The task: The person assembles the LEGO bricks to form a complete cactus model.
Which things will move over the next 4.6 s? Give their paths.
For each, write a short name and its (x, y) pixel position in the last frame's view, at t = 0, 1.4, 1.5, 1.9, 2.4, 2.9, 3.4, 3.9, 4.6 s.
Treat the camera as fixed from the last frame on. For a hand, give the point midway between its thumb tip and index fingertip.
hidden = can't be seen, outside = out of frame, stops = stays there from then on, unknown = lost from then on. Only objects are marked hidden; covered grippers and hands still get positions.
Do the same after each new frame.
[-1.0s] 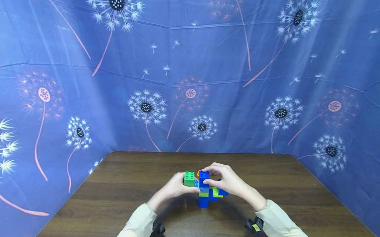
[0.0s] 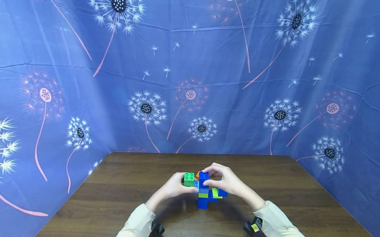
right hand: (207, 179) (206, 181) (207, 180) (207, 180) (207, 181) (213, 178) (214, 172) (213, 171) (209, 172)

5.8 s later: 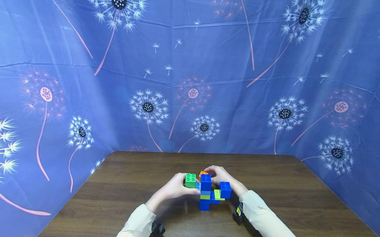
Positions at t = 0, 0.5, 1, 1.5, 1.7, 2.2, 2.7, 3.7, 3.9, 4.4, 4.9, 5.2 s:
orange LEGO brick: (203, 174) (206, 174) (210, 175) (213, 173) (215, 172) (216, 169) (218, 168) (214, 165) (212, 166) (209, 170) stops
right hand: (209, 178) (210, 180) (213, 178) (216, 175) (217, 173) (220, 169) (222, 167) (217, 163) (215, 165) (213, 168) (211, 172) (211, 172)

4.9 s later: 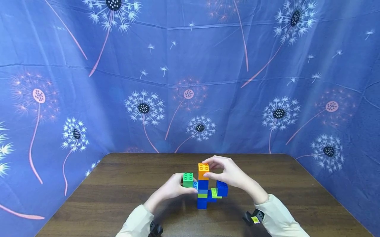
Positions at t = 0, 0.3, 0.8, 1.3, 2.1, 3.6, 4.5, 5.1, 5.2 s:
multicolored LEGO cactus model: (202, 196) (203, 195) (202, 196) (203, 195) (202, 195) (202, 194) (202, 190) (201, 186) (202, 186)
dark blue LEGO brick: (203, 184) (203, 185) (203, 185) (203, 185) (203, 185) (203, 184) (202, 177) (201, 172) (201, 172)
orange LEGO brick: (204, 171) (203, 171) (203, 172) (203, 173) (203, 172) (203, 172) (202, 165) (200, 160) (201, 160)
left hand: (200, 188) (200, 188) (200, 189) (200, 189) (200, 188) (200, 188) (196, 180) (195, 172) (195, 172)
right hand: (207, 171) (207, 171) (206, 172) (206, 172) (206, 172) (223, 186) (222, 183) stops

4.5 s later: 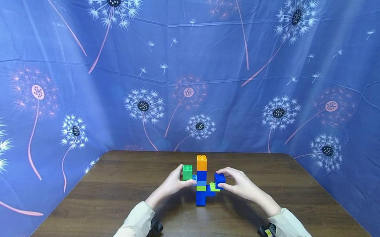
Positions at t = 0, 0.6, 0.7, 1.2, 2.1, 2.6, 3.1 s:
left hand: (196, 179) (194, 170) (194, 171) (193, 175) (192, 180) (192, 182) unknown

